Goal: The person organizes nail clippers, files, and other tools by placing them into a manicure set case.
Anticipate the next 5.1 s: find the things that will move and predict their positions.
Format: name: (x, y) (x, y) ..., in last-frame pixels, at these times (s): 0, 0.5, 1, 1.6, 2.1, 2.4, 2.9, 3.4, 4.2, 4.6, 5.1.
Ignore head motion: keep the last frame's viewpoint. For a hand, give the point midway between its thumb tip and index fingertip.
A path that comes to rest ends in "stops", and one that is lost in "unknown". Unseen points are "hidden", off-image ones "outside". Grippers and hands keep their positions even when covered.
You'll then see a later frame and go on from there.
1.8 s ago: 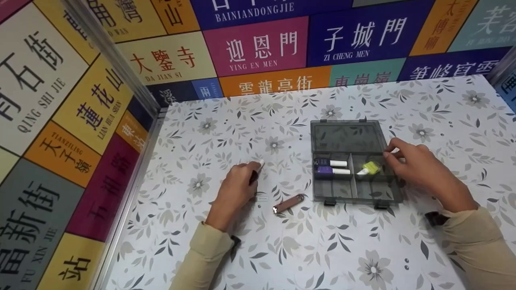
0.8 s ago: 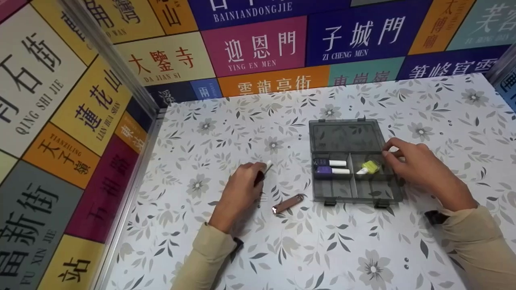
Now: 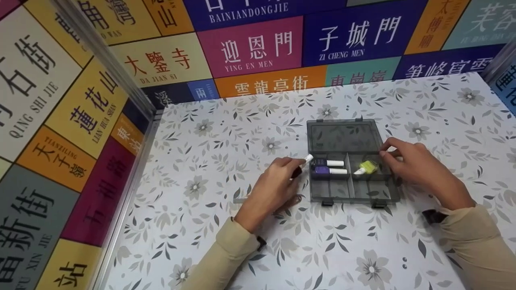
dark red nail polish bottle with white cap: (302, 166) (322, 163) (345, 159) (362, 162) (367, 160) (369, 158) (369, 158) (365, 162) stops
left hand: (307, 165) (325, 163) (349, 160) (364, 162) (368, 160) (371, 160) (373, 161) (347, 163) (313, 163) (303, 169) (298, 174)

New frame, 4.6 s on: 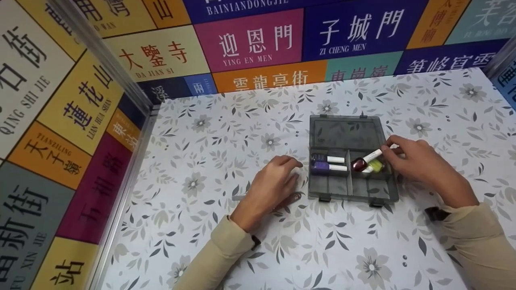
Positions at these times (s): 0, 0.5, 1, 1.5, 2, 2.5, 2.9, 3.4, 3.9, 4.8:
copper-colored nail clipper: (289, 201) (289, 201) (289, 201) (289, 201) (289, 201) (289, 201) (289, 201) (287, 200) (288, 200) (292, 190)
left hand: (303, 166) (298, 171) (290, 177) (288, 183) (288, 188) (286, 189) (293, 192) (292, 199) (295, 197) (299, 187)

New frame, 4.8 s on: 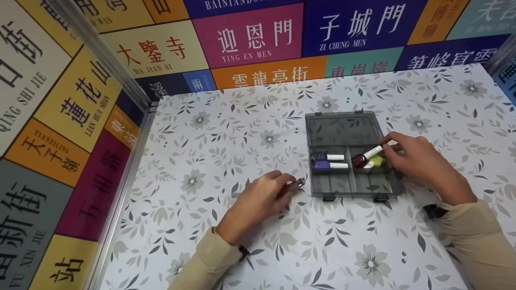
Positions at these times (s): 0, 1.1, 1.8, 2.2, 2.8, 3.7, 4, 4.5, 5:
copper-colored nail clipper: (291, 188) (301, 179) (312, 179) (321, 181) (334, 184) (332, 180) stops
left hand: (298, 184) (305, 176) (315, 176) (324, 178) (338, 181) (334, 177) (329, 174) (323, 176) (306, 178)

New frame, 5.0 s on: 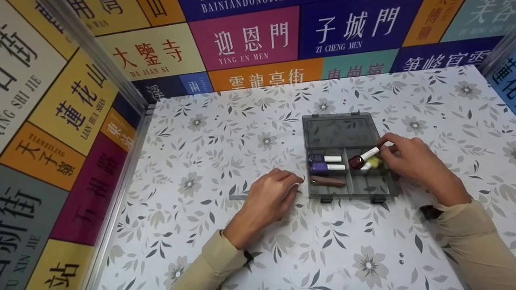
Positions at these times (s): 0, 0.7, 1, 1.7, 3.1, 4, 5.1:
left hand: (303, 180) (274, 182) (267, 186) (259, 193) (261, 193) (283, 185) (323, 182)

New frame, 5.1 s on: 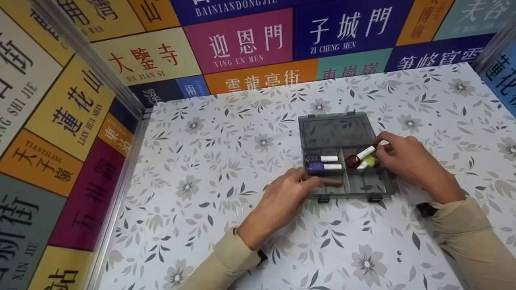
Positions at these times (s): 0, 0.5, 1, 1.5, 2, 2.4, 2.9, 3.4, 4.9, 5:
left hand: (319, 182) (339, 180) (350, 179) (357, 177) (363, 176) (365, 180) (369, 178) (370, 178) (355, 185) (352, 186)

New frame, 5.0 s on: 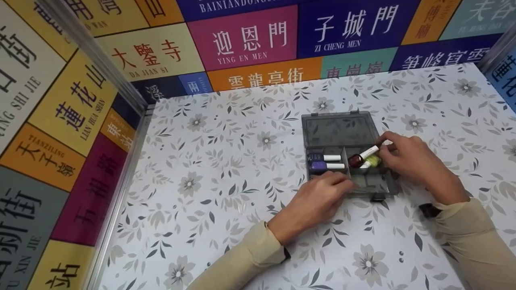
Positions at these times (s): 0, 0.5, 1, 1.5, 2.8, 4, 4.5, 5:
left hand: (355, 185) (336, 186) (307, 184) (284, 191) (257, 195) (260, 190) (267, 188) (276, 185)

